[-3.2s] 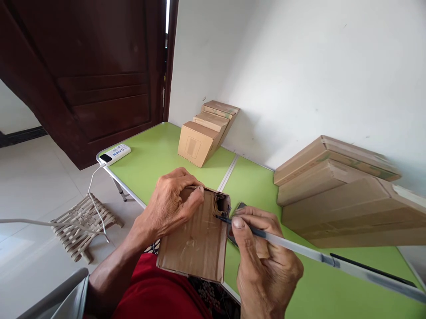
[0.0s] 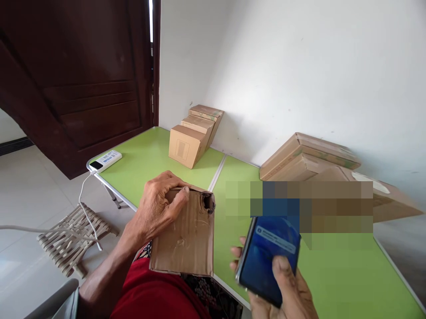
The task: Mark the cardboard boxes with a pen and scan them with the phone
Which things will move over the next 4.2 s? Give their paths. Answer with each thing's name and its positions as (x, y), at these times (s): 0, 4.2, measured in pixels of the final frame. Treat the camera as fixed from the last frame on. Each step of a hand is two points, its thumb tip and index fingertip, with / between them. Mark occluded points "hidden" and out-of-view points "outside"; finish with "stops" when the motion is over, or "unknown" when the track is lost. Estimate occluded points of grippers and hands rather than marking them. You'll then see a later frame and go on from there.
small cardboard box with torn corner: (184, 234) (171, 149)
long taped cardboard box with white label: (356, 199) (320, 263)
black smartphone: (270, 253) (259, 231)
left hand: (183, 189)/(196, 191) (267, 226)/(276, 242)
right hand: (271, 243)/(261, 241) (390, 293)/(340, 259)

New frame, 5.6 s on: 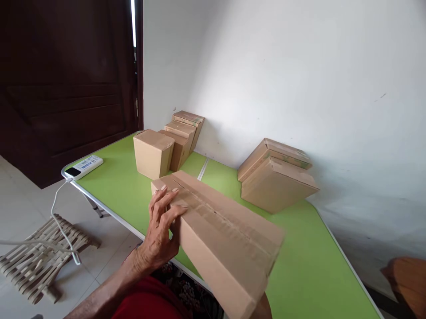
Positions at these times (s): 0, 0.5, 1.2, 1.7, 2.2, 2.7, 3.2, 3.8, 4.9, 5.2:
long taped cardboard box with white label: (220, 239) (197, 225) (176, 262) (169, 271) (166, 275) (169, 272) (171, 273) (170, 273) (164, 271) (160, 270)
black and clear pen: hidden hidden hidden (238, 247) (238, 247) (238, 239) (262, 243) (231, 240) (248, 246) (243, 242)
left hand: (174, 219)/(186, 208) (175, 230)/(190, 214) (188, 218)/(180, 181) (185, 216)/(181, 202) (182, 211)/(183, 208) (187, 223)/(183, 202) (188, 241)/(182, 199) (191, 246)/(185, 200) (178, 236)/(173, 202) (170, 239)/(170, 205)

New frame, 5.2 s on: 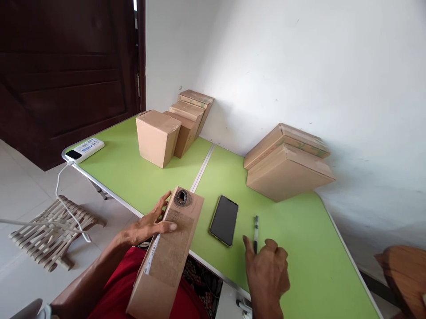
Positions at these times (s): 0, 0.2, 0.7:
long taped cardboard box with white label: (166, 253) (166, 251) (187, 217)
left hand: (177, 225)/(175, 191) (175, 227)/(174, 191) (190, 193)/(181, 165)
right hand: (246, 234)/(255, 240) (214, 221)/(233, 231) (221, 222)/(218, 220)

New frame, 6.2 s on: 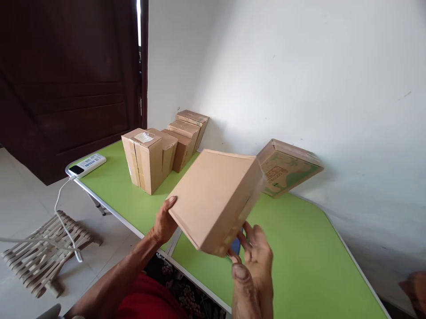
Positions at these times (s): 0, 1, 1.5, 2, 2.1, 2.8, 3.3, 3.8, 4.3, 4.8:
wide plain cardboard box with corner hole: (216, 199) (235, 227) (216, 233) (204, 241) (204, 245) (197, 241) (199, 253) (207, 249) (213, 251) (216, 243)
left hand: (176, 196)/(189, 193) (205, 262)/(197, 201) (186, 229)/(184, 197) (181, 231)/(178, 185) (180, 236)/(187, 182) (191, 257)/(181, 229) (199, 220)/(205, 202) (197, 215)/(203, 201) (203, 218)/(210, 200) (205, 210)/(205, 194)

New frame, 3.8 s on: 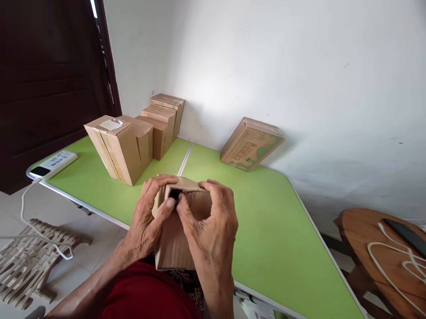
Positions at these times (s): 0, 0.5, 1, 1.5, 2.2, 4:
wide plain cardboard box with corner hole: (183, 226) (189, 227) (193, 219) (189, 222) (192, 221) (187, 215)
black and clear pen: hidden hidden (228, 222) (257, 226) (258, 227) (222, 212)
left hand: (171, 197)/(178, 183) (179, 199)/(184, 181) (181, 191)/(181, 177) (185, 210)/(184, 175) (186, 214)/(185, 172) (176, 206)/(174, 172)
right hand: (185, 194)/(197, 184) (197, 192)/(214, 181) (229, 230)/(230, 240) (215, 198)/(216, 196) (203, 204)/(205, 207) unknown

